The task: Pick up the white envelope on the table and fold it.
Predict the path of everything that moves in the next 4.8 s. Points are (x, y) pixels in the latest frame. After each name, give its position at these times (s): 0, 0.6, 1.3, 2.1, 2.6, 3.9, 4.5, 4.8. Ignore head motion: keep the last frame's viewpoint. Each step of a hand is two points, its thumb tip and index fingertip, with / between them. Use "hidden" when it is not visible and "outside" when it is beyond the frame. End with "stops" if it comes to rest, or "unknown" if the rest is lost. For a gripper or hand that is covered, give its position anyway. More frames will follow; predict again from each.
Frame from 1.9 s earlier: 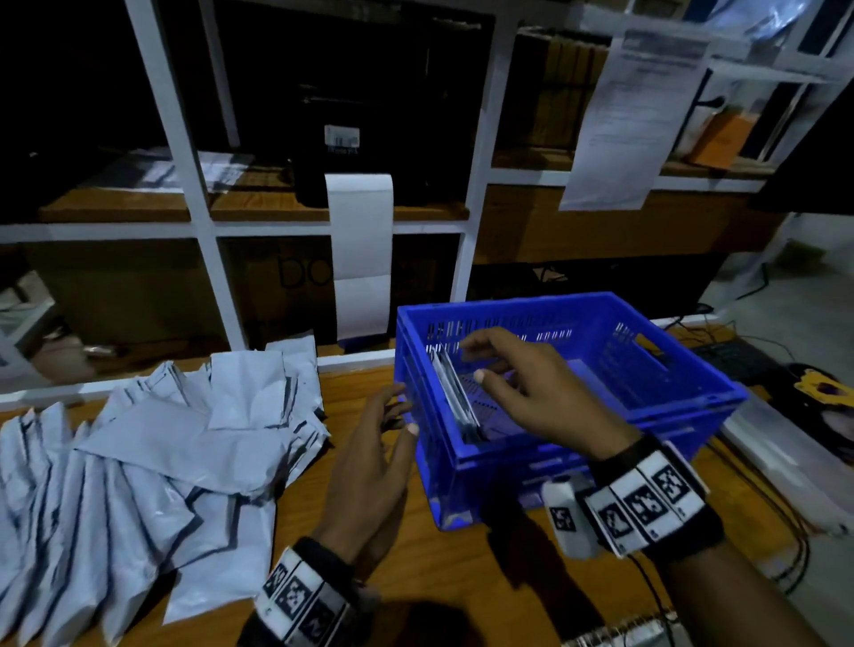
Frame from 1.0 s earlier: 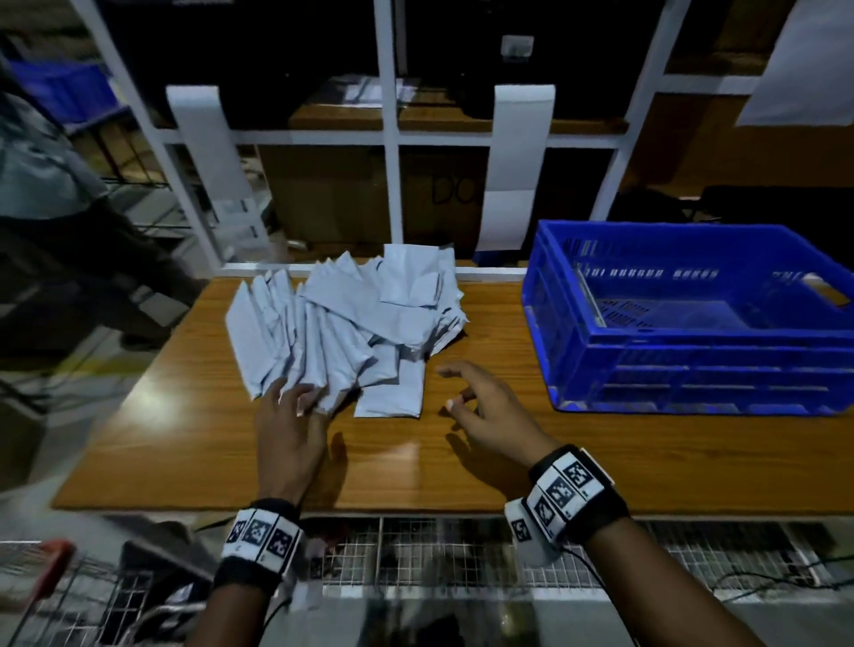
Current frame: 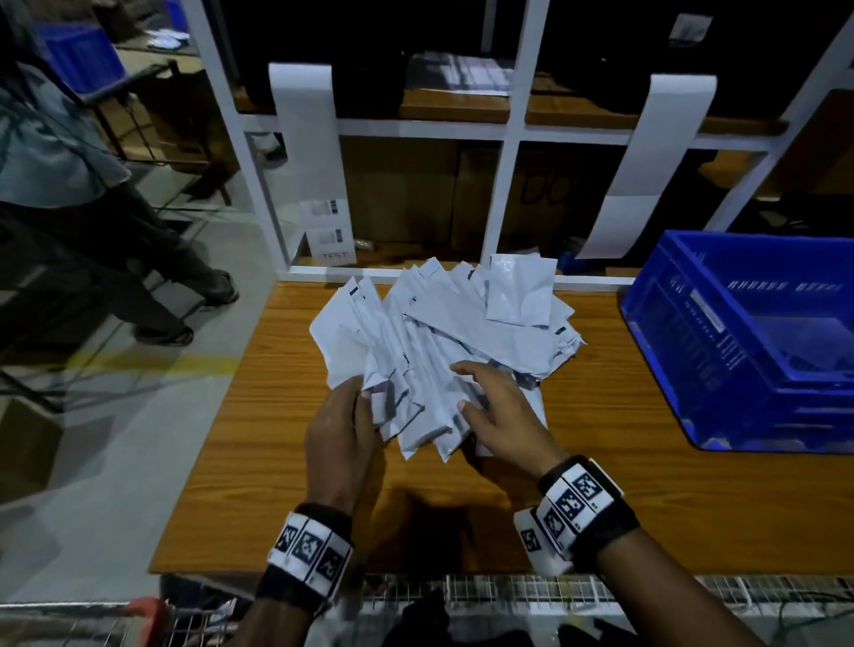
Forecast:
white plastic envelope: (352, 358) (523, 400) (645, 494) (699, 518) (659, 511) (655, 500) stops
left hand: (361, 395)/(369, 382) (484, 396)/(508, 391) (545, 464)/(543, 444) (632, 479)/(602, 443) (649, 499)/(629, 471) (638, 519)/(625, 463) (622, 500)/(584, 455) (618, 503)/(578, 452)
right hand: (462, 403)/(454, 367) (542, 404)/(549, 357) (699, 483)/(712, 470) (758, 576)/(733, 578) (714, 492)/(689, 478) (673, 485)/(664, 450) (643, 492)/(637, 455) (638, 490)/(636, 451)

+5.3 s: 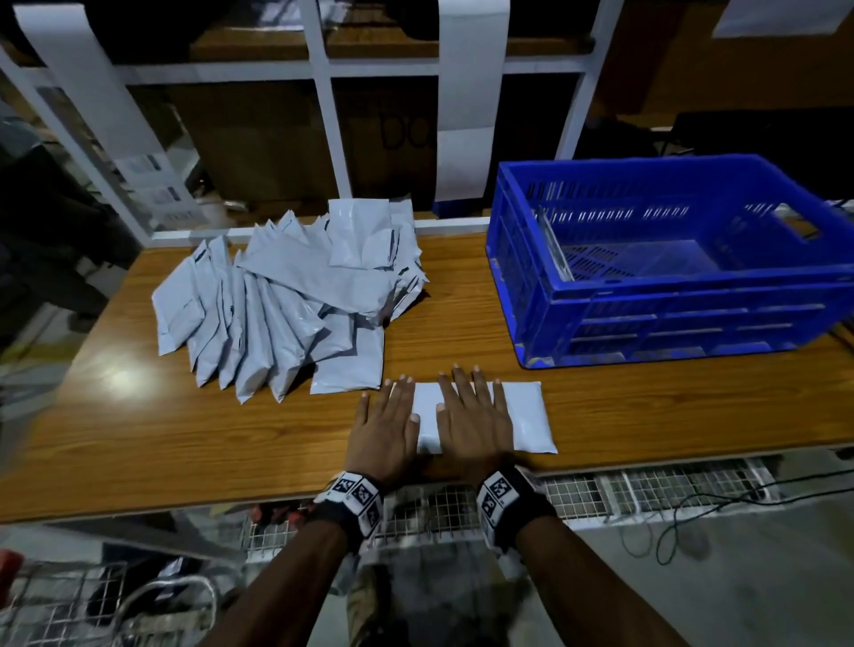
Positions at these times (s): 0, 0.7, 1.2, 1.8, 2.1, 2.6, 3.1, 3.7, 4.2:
white plastic envelope: (470, 418) (467, 416) (465, 415) (469, 415) (475, 413) (492, 411) (477, 411) (476, 419) (486, 415)
left hand: (413, 416)/(409, 385) (414, 417)/(412, 379) (415, 419)/(414, 385) (432, 400)/(425, 382) (459, 410)/(461, 391) (463, 408)/(463, 375) (458, 407)/(453, 372) (462, 424)/(452, 371) (451, 429)/(459, 379)
right hand: (443, 407)/(445, 383) (495, 404)/(506, 382) (495, 408)/(501, 376) (506, 403)/(515, 376) (481, 410)/(482, 388) (548, 411)/(552, 381) (491, 405)/(491, 384) (501, 406)/(501, 374) (507, 398)/(513, 387)

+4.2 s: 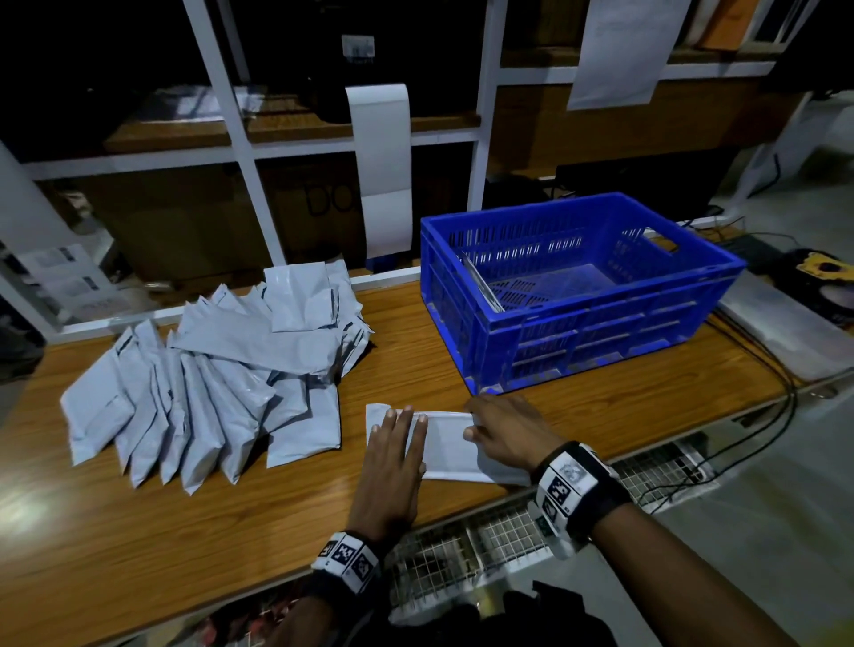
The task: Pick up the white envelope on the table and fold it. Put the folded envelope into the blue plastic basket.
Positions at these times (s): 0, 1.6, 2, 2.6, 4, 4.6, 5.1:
white plastic envelope: (451, 447) (540, 242) (534, 263) (517, 302) hidden hidden hidden
white plastic envelope: (258, 341) (258, 341) (258, 341) (258, 341) (258, 341) (259, 342) (279, 335)
left hand: (420, 469)/(420, 418) (494, 299)/(496, 274) (492, 301)/(496, 273) (495, 303)/(496, 273) (413, 338)/(394, 314) (262, 373)/(258, 358) (257, 372)/(236, 343)
right hand: (467, 427)/(471, 415) (566, 231)/(563, 213) (552, 245)/(550, 242) (498, 301)/(506, 298) (447, 261)/(434, 255) (321, 377)/(304, 338) (334, 333)/(323, 334)

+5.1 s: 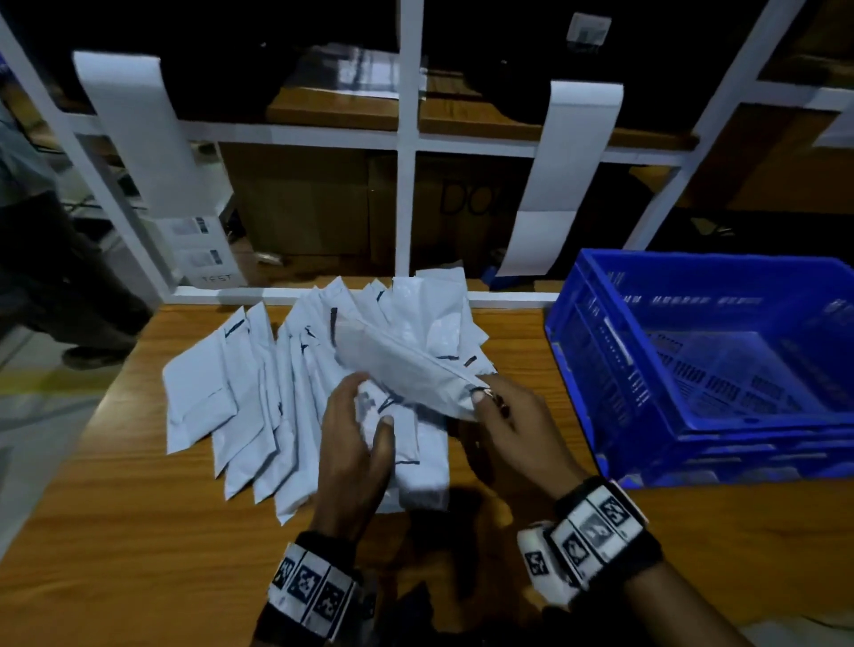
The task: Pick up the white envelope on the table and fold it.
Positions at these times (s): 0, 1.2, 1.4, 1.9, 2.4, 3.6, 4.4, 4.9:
white plastic envelope: (407, 368) (617, 584) (610, 578) (586, 565) (578, 556) (574, 556) (624, 584) (603, 553)
left hand: (384, 417)/(368, 378) (582, 608)/(554, 582) (574, 560)/(559, 526) (585, 554)/(565, 508) (577, 552)/(556, 507) (540, 536)/(522, 493) (551, 556)/(541, 508) (541, 543)/(522, 495)
right hand: (478, 389)/(463, 385) (675, 623)/(637, 606) (653, 571)/(623, 544) (615, 548)/(596, 510) (599, 547)/(603, 501) (564, 544)/(555, 497) (630, 575)/(622, 525) (631, 567)/(633, 514)

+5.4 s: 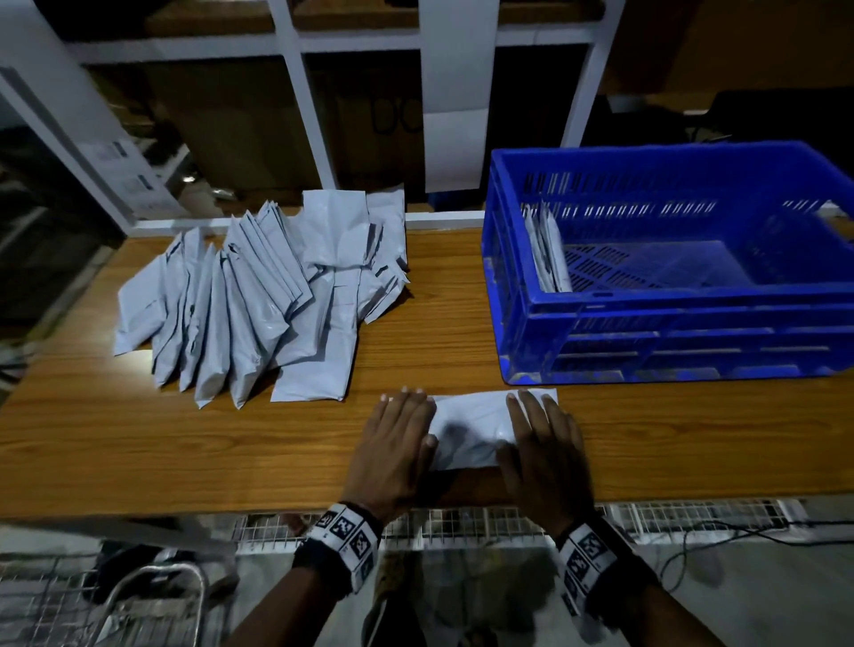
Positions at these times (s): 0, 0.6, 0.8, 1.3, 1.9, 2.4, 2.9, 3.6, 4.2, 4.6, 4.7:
white plastic envelope: (474, 428) (475, 447) (475, 444) (465, 441) (480, 442) (476, 442) (475, 443) (469, 444) (460, 442) stops
left hand: (430, 431)/(430, 408) (472, 445)/(465, 412) (473, 438)/(467, 404) (413, 425)/(412, 386) (406, 422)/(410, 387) (405, 422)/(410, 387) (404, 425)/(410, 388) (418, 438)/(408, 391) (416, 444)/(411, 439) (433, 433)/(435, 404) (434, 437)/(436, 415)
right hand: (503, 443)/(516, 402) (507, 431)/(515, 397) (504, 431)/(519, 395) (507, 429)/(521, 398) (428, 428)/(433, 397) (467, 435)/(474, 398) (544, 440)/(556, 402) (518, 440)/(527, 419) (506, 453)/(512, 449) (464, 426)/(463, 401) (463, 431)/(463, 401)

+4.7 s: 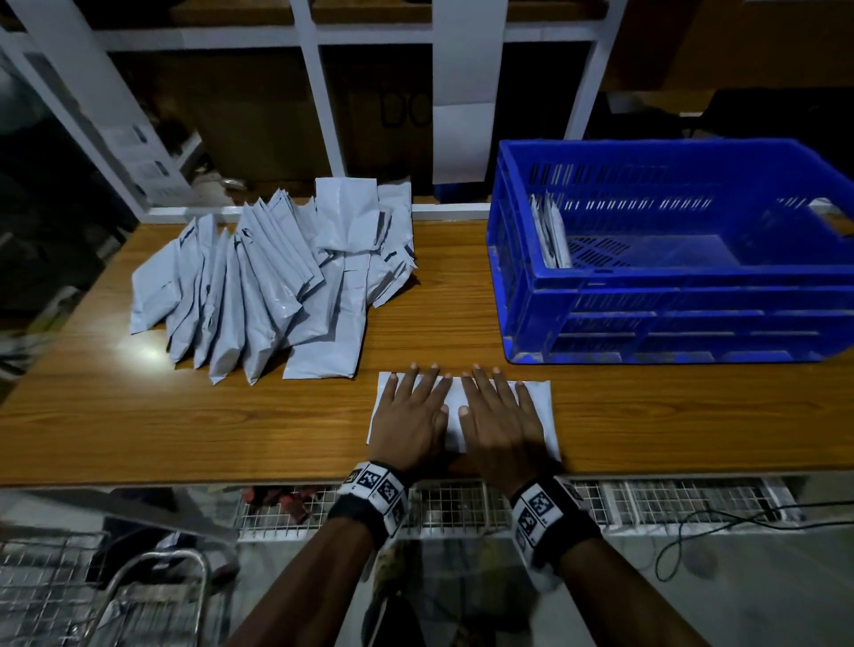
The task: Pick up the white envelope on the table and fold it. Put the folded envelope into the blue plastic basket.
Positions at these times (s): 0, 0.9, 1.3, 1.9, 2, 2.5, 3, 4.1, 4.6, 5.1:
white plastic envelope: (462, 415) (475, 415) (462, 414) (470, 416) (471, 416) (472, 431) (475, 361) (663, 164) (663, 223) (621, 240)
left hand: (440, 414)/(442, 395) (422, 400)/(425, 370) (452, 411)/(452, 393) (414, 401)/(414, 372) (418, 401)/(411, 372) (438, 418)/(442, 392) (436, 335)/(430, 312) (561, 204)/(564, 200) (565, 194)/(566, 197) (544, 201)/(541, 169)
right hand: (468, 408)/(469, 380) (536, 409)/(539, 376) (478, 408)/(477, 386) (529, 410)/(537, 379) (530, 410)/(539, 378) (502, 418)/(503, 377) (508, 364)/(528, 369) (698, 177)/(687, 157) (669, 198)/(651, 190) (626, 225)/(616, 226)

